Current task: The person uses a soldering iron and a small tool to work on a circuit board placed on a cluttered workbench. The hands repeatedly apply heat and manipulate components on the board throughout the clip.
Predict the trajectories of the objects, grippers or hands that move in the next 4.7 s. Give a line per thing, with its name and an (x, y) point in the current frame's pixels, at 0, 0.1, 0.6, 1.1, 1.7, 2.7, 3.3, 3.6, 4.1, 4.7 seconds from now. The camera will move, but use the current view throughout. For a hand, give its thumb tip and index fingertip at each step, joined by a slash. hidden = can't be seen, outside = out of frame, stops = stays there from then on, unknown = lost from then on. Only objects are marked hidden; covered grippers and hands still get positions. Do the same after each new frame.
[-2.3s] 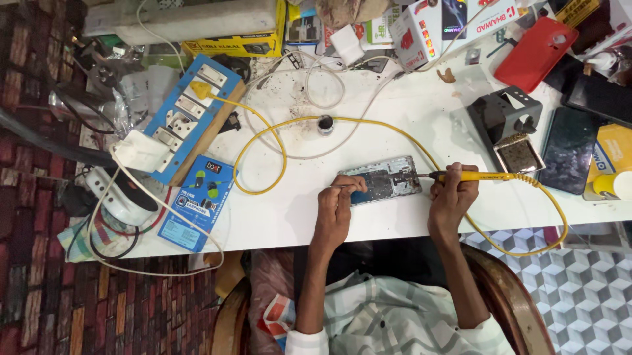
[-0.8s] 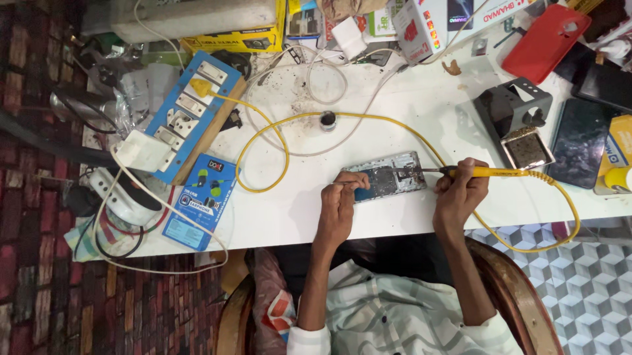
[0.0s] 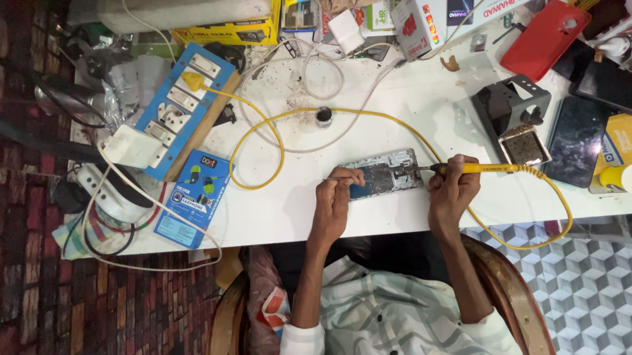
right hand: (462, 156)/(452, 163) (462, 157)/(451, 164) (460, 158)/(450, 163) (466, 158)/(456, 164) (474, 160)/(462, 165) (464, 156)/(455, 164) stops

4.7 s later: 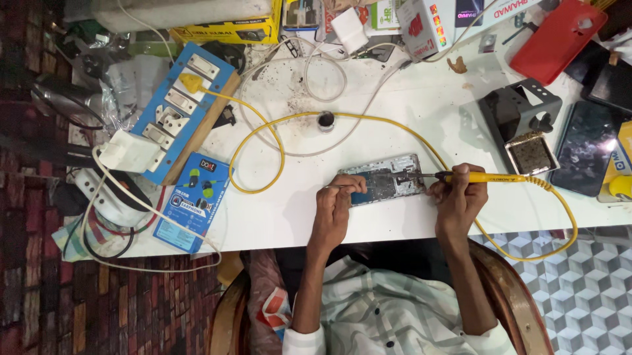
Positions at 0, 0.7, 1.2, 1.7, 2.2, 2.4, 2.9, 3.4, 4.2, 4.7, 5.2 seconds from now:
yellow soldering iron: (475, 177) (473, 176) (474, 176) (473, 175) (474, 178) (476, 180) (476, 177) (473, 175) (481, 176) (488, 179) (485, 180)
right hand: (467, 164)/(456, 169) (465, 165)/(454, 170) (466, 165)/(454, 170) (463, 164)/(453, 169) (468, 166)/(457, 173) (472, 168)/(461, 176) (469, 164)/(457, 170) (461, 163)/(450, 168) (477, 165)/(466, 169) (492, 171)/(473, 175) (484, 168)/(470, 176)

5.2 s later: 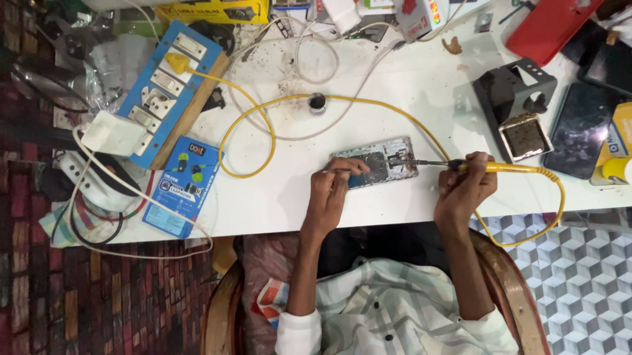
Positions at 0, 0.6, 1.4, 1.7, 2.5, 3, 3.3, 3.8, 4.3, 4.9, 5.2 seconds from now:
right hand: (483, 155)/(469, 163) (468, 151)/(458, 157) (466, 152)/(456, 156) (470, 155)/(461, 159) (462, 151)/(453, 155) (468, 152)/(457, 157) (469, 154)/(459, 158) (471, 154)/(462, 160) (465, 154)/(457, 159) (483, 154)/(467, 159) (477, 150)/(466, 155)

